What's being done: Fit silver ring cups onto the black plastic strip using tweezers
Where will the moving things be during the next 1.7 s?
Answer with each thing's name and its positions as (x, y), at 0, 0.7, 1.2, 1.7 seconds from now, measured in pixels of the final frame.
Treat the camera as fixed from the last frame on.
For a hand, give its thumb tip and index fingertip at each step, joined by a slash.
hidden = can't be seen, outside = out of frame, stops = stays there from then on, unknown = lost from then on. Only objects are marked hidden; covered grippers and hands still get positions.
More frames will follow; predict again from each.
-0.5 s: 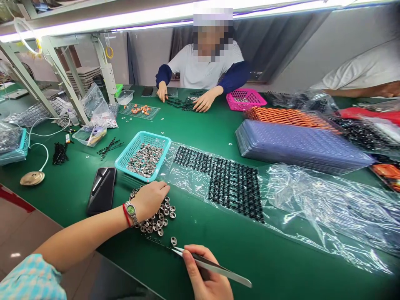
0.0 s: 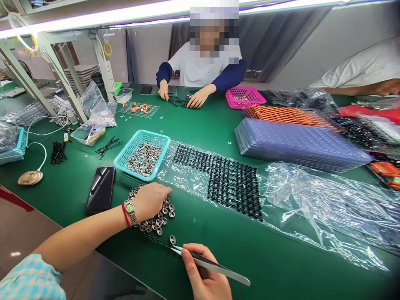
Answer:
metal tweezers: (211, 265) (214, 268) (215, 272) (216, 276)
black plastic strip: (160, 242) (160, 242) (160, 242) (170, 246)
left hand: (162, 195)/(170, 194) (166, 210)/(166, 212) (174, 229)/(173, 228) (168, 250)/(167, 252)

